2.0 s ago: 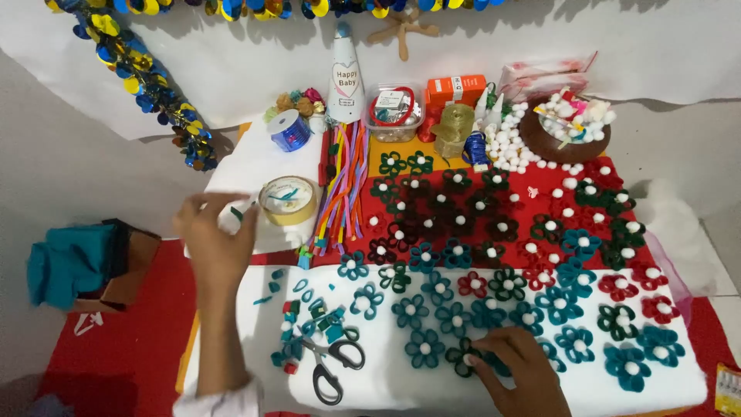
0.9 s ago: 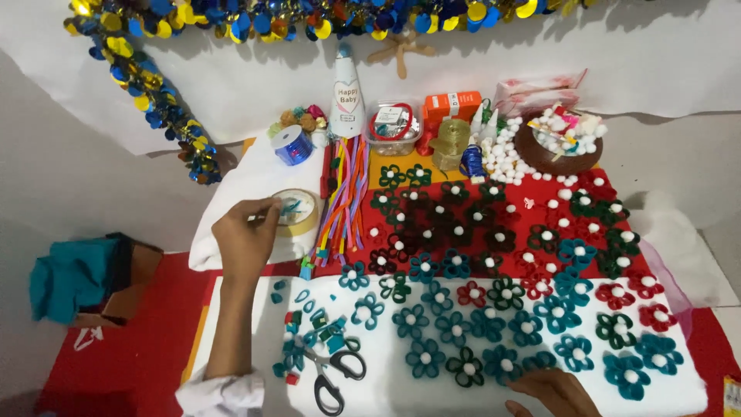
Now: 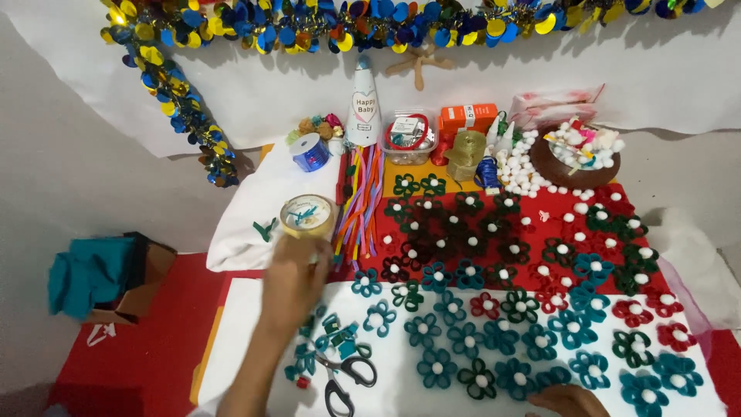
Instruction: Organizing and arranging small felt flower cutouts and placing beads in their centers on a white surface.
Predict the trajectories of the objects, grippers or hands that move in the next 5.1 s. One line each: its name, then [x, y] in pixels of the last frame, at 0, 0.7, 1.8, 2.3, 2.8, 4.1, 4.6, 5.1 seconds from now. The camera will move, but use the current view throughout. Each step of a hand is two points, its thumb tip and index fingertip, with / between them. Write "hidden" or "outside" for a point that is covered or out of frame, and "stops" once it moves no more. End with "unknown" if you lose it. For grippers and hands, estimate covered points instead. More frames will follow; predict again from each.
black-handled scissors: [340, 376] [340, 376] [357, 377] [345, 374] [273, 401] [240, 349] stops
teal felt petal loop: hidden [314, 297] [390, 370] stops
left hand: [326, 255]/[324, 249] [315, 315]/[315, 305] [374, 385]/[368, 368] [354, 401]/[355, 394] outside [277, 319]/[271, 306] [281, 229]/[275, 221] [295, 304]/[282, 298]
right hand: [533, 412]/[527, 399] [513, 407]/[512, 395] [508, 414]/[504, 397] [505, 411]/[504, 399] [505, 410]/[505, 398] outside/[494, 400] outside/[501, 403] outside/[491, 405]

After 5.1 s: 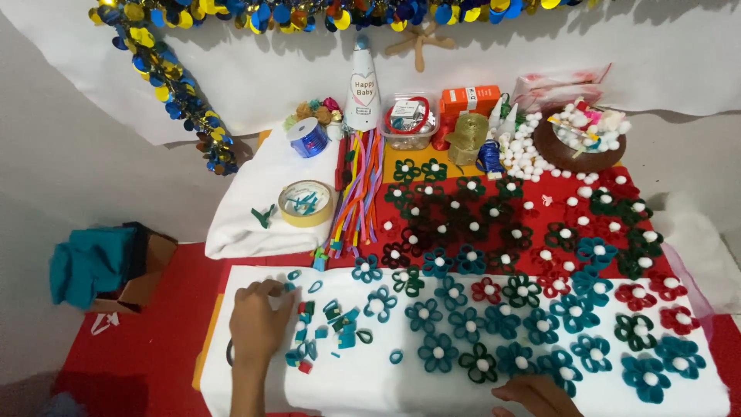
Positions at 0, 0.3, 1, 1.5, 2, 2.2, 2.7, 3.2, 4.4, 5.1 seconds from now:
teal felt petal loop: [288, 287] [294, 298] [379, 346] [387, 348] stops
teal felt petal loop: hidden hidden [307, 351] [307, 351] [307, 351] [307, 351] [307, 351] [307, 351] [307, 351] [327, 333]
left hand: [296, 292]/[283, 286] [302, 308]/[291, 295] [369, 353]/[377, 338] [378, 351]/[391, 341] [375, 352]/[390, 342] [377, 350]/[390, 342] [376, 350]/[386, 342] [380, 348]/[390, 341] [373, 346]/[384, 332] [331, 343]/[323, 326]
right hand: [499, 410]/[494, 391] [503, 410]/[496, 391] [397, 348]/[403, 349] [394, 350]/[396, 350] [398, 356]/[402, 358] [403, 358]/[405, 358] [398, 357]/[399, 359] [407, 357]/[405, 344] [402, 355]/[401, 350] [424, 357]/[426, 336]

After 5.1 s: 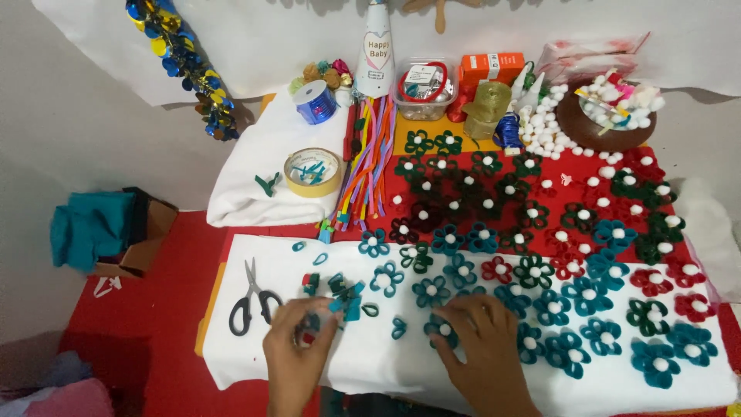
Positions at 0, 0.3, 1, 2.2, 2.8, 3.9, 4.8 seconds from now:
teal felt petal loop: [335, 306] [396, 326] [410, 313] [403, 314] stops
teal felt petal loop: [294, 329] [294, 329] [294, 329] hidden [308, 320] [360, 331] [403, 340]
left hand: [338, 316]/[330, 298] [395, 333]/[395, 322] [394, 340]/[387, 310] [335, 322]/[333, 302] [323, 318]/[310, 304] [352, 333]/[353, 323] [326, 338]/[322, 327]
right hand: [433, 334]/[436, 313] [406, 343]/[409, 319] [417, 319]/[422, 318] [439, 321]/[431, 313] [437, 325]/[432, 317] [398, 341]/[394, 331] [411, 335]/[410, 337]

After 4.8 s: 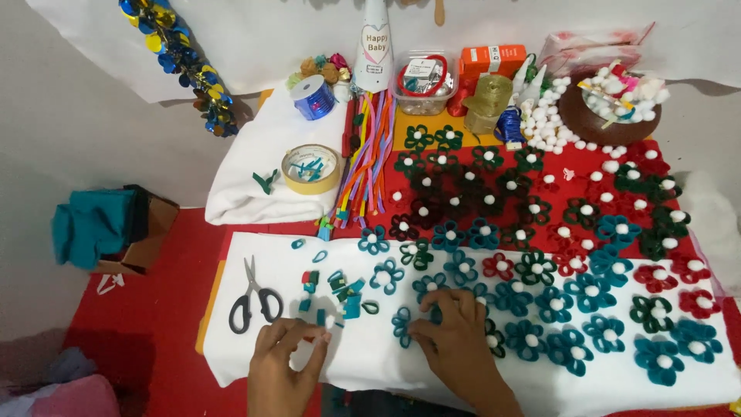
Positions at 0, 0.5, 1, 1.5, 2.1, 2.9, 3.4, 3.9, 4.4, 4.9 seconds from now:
teal felt petal loop: [321, 316] [321, 316] [321, 316] [321, 313] [398, 337] [406, 339] [417, 336] [412, 329] [411, 332] [404, 327]
left hand: [327, 337]/[324, 326] [291, 344]/[286, 323] [307, 331]/[295, 312] [326, 326]/[314, 319] [390, 339]/[387, 331] [399, 347]/[405, 339] [402, 336]/[404, 338] [400, 335]/[399, 343] [408, 353]/[405, 332] [398, 336]/[396, 321]
right hand: [413, 333]/[412, 336] [427, 326]/[416, 326] [415, 334]/[412, 329] [432, 331]/[428, 322] [409, 345]/[405, 335] [444, 346]/[444, 338] [424, 339]/[427, 336] [420, 327]/[427, 331] [415, 329]/[416, 322] [417, 320]/[409, 315]

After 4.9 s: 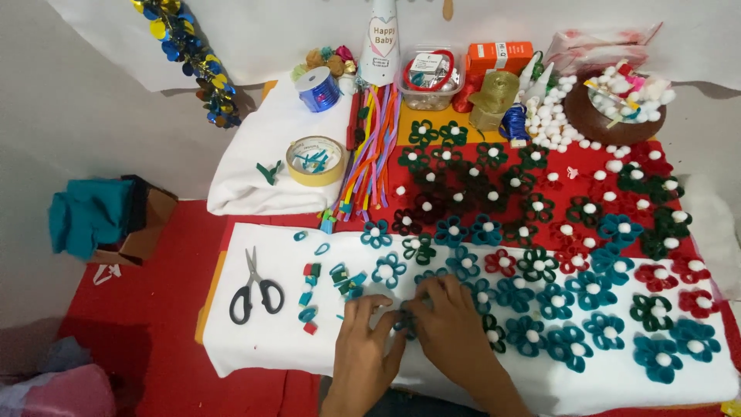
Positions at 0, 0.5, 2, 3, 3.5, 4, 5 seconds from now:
left hand: [399, 329]/[398, 314] [409, 329]/[398, 311] [401, 346]/[397, 334] [395, 348]/[382, 321] [394, 346]/[392, 340] [394, 343]/[394, 338] [399, 346]/[394, 330]
right hand: [418, 314]/[410, 308] [416, 316]/[415, 311] [414, 329]/[413, 322] [419, 319]/[414, 315] [409, 311]/[404, 311] [414, 335]/[415, 328] [415, 331]/[412, 322]

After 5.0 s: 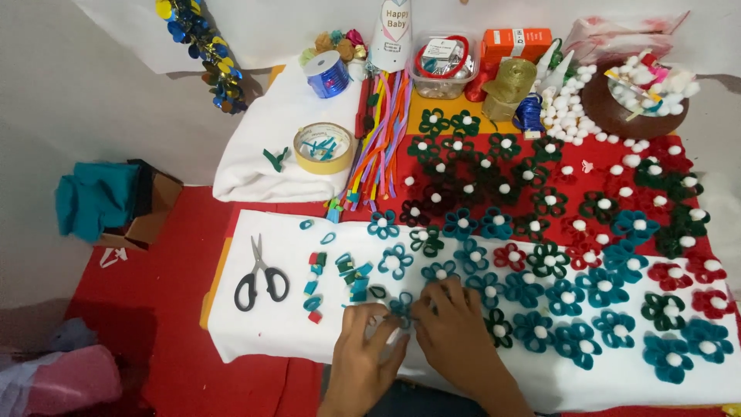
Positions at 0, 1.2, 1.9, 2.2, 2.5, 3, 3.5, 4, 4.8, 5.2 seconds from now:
white pom-pom bead: hidden hidden hidden [588, 137] [598, 143] [412, 309] [404, 311] [404, 311] hidden hidden
left hand: [404, 336]/[400, 320] [370, 328]/[377, 317] [377, 329]/[375, 326] [379, 330]/[378, 322] [378, 332]/[379, 323] [378, 331]/[380, 322] [378, 334]/[379, 322] [394, 344]/[385, 319] [420, 325]/[423, 298] [414, 327]/[419, 302]
right hand: [420, 322]/[418, 313] [548, 299]/[545, 278] [615, 140]/[604, 141] [590, 156]/[595, 144] [612, 146]/[616, 140] [418, 313]/[411, 308] [407, 316]/[406, 312] [421, 315]/[416, 310] [607, 402]/[569, 349] [614, 407]/[578, 352]

